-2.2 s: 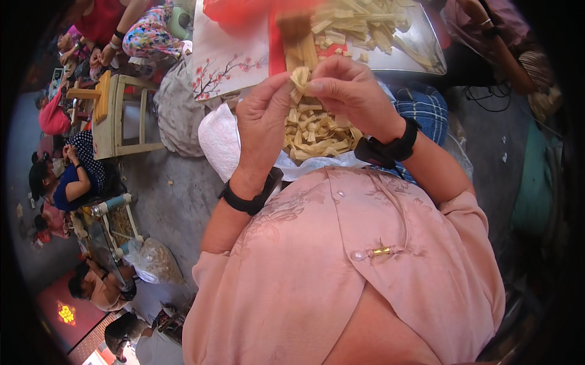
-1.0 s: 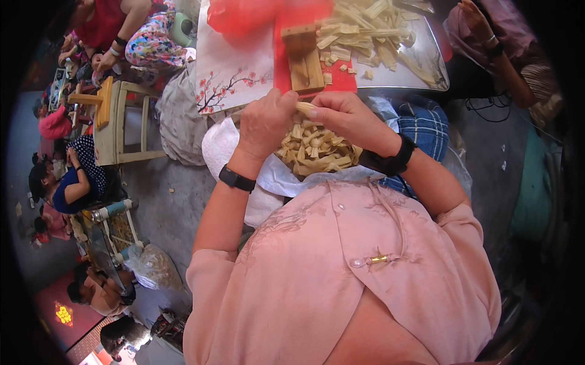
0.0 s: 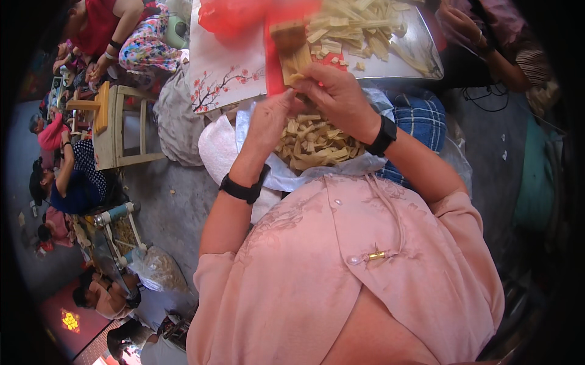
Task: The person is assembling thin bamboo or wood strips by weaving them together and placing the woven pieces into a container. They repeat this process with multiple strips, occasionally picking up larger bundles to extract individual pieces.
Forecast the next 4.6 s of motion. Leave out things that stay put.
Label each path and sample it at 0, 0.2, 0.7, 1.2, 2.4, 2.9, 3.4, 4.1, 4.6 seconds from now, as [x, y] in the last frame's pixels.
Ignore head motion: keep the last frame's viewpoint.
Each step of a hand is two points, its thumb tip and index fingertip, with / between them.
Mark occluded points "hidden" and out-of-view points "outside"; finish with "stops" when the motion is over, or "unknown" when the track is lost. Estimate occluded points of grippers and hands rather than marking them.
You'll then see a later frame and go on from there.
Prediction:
pale yellow knotted strip: [297, 80] [292, 103] [293, 92] [291, 103] [313, 146] [295, 68] [310, 64] [304, 102] [297, 91]
left hand: [291, 92]/[292, 94] [284, 95]/[309, 101] [286, 101]/[290, 85] [285, 98]/[296, 93] [312, 157]/[303, 155] [284, 73]/[284, 73] [278, 78]/[284, 75] [275, 79]/[287, 88] [284, 85]/[287, 77]
right hand: [307, 87]/[311, 81] [292, 127]/[287, 116] [302, 84]/[303, 99] [307, 101]/[297, 101] [319, 145]/[324, 144] [308, 68]/[313, 75] [311, 70]/[319, 72] [302, 108]/[307, 117] [303, 97]/[303, 103]

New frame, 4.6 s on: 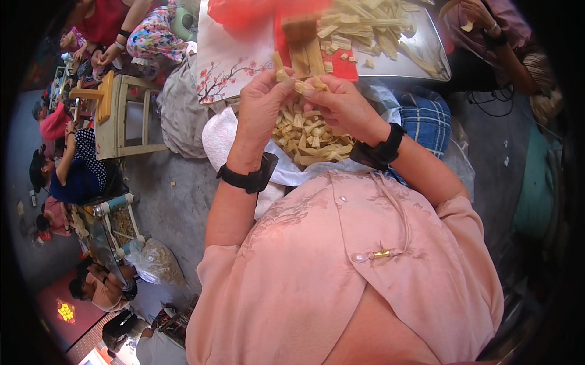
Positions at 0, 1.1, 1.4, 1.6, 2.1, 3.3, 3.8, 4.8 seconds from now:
pale yellow knotted strip: [303, 86] [303, 61] [289, 88] [301, 118] [296, 110] [297, 103] [302, 94] [302, 80]
left hand: [291, 79]/[294, 72] [296, 65]/[293, 64] [297, 90]/[295, 89] [309, 120]/[307, 116] [297, 110]/[312, 110] [294, 113]/[299, 99] [299, 105]/[303, 99] [297, 88]/[301, 85]
right hand: [310, 92]/[309, 99] [313, 59]/[310, 57] [332, 46]/[328, 53] [318, 85]/[319, 81] [299, 133]/[295, 125] [307, 109]/[306, 108] [315, 98]/[306, 100] [317, 81]/[320, 90]

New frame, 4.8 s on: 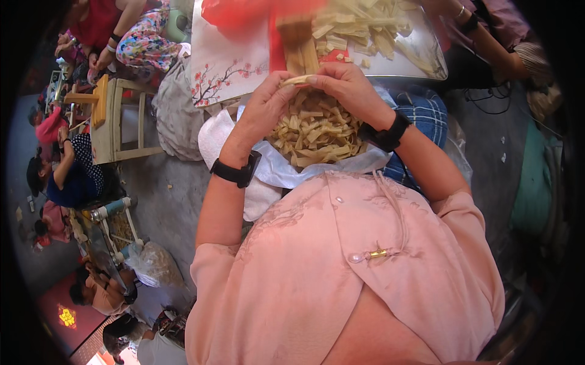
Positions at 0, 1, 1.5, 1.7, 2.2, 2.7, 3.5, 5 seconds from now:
pale yellow knotted strip: [298, 80] [301, 111] hidden hidden hidden hidden hidden hidden
bundle of long yellow strips: hidden hidden hidden [315, 153] [328, 121] [386, 109] [239, 133] [318, 154]
left hand: [293, 88]/[297, 85] [293, 115]/[295, 107] [299, 144]/[300, 134] [307, 151]/[310, 137] [324, 133]/[321, 123] [265, 91]/[267, 87] [236, 85]/[233, 72] [296, 103]/[312, 100]
right hand: [314, 81]/[316, 90] [338, 49]/[336, 49] [332, 151]/[332, 150] [331, 156]/[331, 154] [333, 111]/[346, 118] [532, 109]/[514, 95] [311, 109]/[300, 96] [307, 116]/[302, 122]

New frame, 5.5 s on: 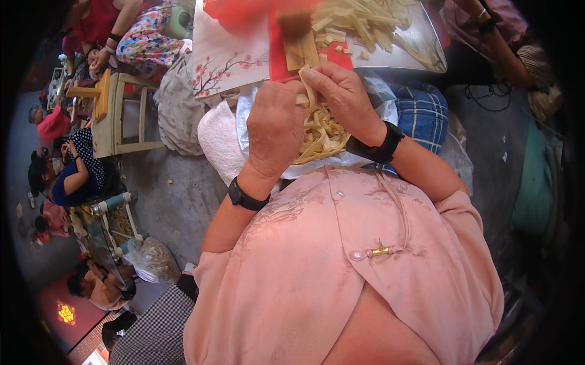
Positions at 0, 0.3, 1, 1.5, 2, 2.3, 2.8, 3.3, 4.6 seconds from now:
long pale yellow strip: [306, 87] [300, 100] [303, 79] [304, 84] [296, 79] [299, 56] [314, 50] [291, 76] [297, 75]
left hand: [297, 106]/[300, 88] [289, 94]/[294, 82] [295, 91]/[299, 83] [288, 95]/[284, 76] [288, 82]/[288, 78] [286, 59]/[292, 59] [286, 73]/[278, 70] [294, 86]/[306, 82] [280, 74]/[282, 72]
right hand: [310, 78]/[310, 92] [301, 85]/[297, 98] [313, 89]/[301, 91] [325, 77]/[325, 83] [310, 80]/[313, 90] [316, 55]/[323, 65] [322, 54]/[327, 58] [295, 96]/[294, 94] [322, 78]/[320, 86]

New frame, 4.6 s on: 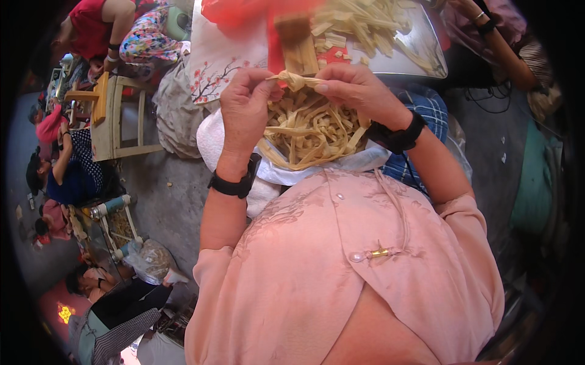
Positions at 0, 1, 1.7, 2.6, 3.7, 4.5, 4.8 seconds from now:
long pale yellow strip: [296, 81] [300, 65] [314, 64] [301, 89] [282, 103] [298, 110] [293, 97]
left hand: [280, 80]/[281, 78] [294, 71]/[296, 67] [275, 66]/[281, 59] [291, 82]/[296, 84] [295, 108]/[307, 103] [292, 112]/[292, 94] [286, 96]/[290, 89]
right hand: [322, 84]/[319, 93] [319, 66]/[321, 74] [307, 75]/[313, 81] [300, 97]/[300, 105] [299, 104]/[298, 96] [310, 92]/[304, 102] [307, 106]/[306, 104]

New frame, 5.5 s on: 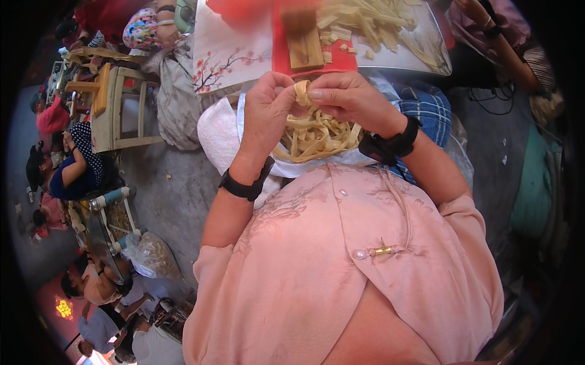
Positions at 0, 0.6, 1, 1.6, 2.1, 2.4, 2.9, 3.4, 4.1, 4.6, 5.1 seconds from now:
long pale yellow strip: [303, 92] [319, 75] [313, 103] [304, 61] [313, 57] [282, 96] [302, 84] [302, 105] [304, 97] [313, 75] [307, 92]
left hand: [294, 83]/[301, 82] [294, 81]/[293, 95] [309, 106]/[315, 84] [295, 65]/[299, 63] [287, 65]/[283, 67] [314, 112]/[324, 109] [310, 98]/[317, 96] [287, 101]/[300, 77] [296, 93]/[294, 78] [290, 79]/[295, 79] [297, 95]/[301, 85]
right hand: [317, 91]/[308, 98] [347, 55]/[340, 68] [316, 94]/[319, 100] [321, 61]/[324, 71] [323, 58]/[328, 60] [300, 99]/[297, 91] [306, 93]/[308, 90] [303, 92]/[308, 111] [317, 108]/[306, 115] [339, 59]/[341, 67] [312, 94]/[312, 101]

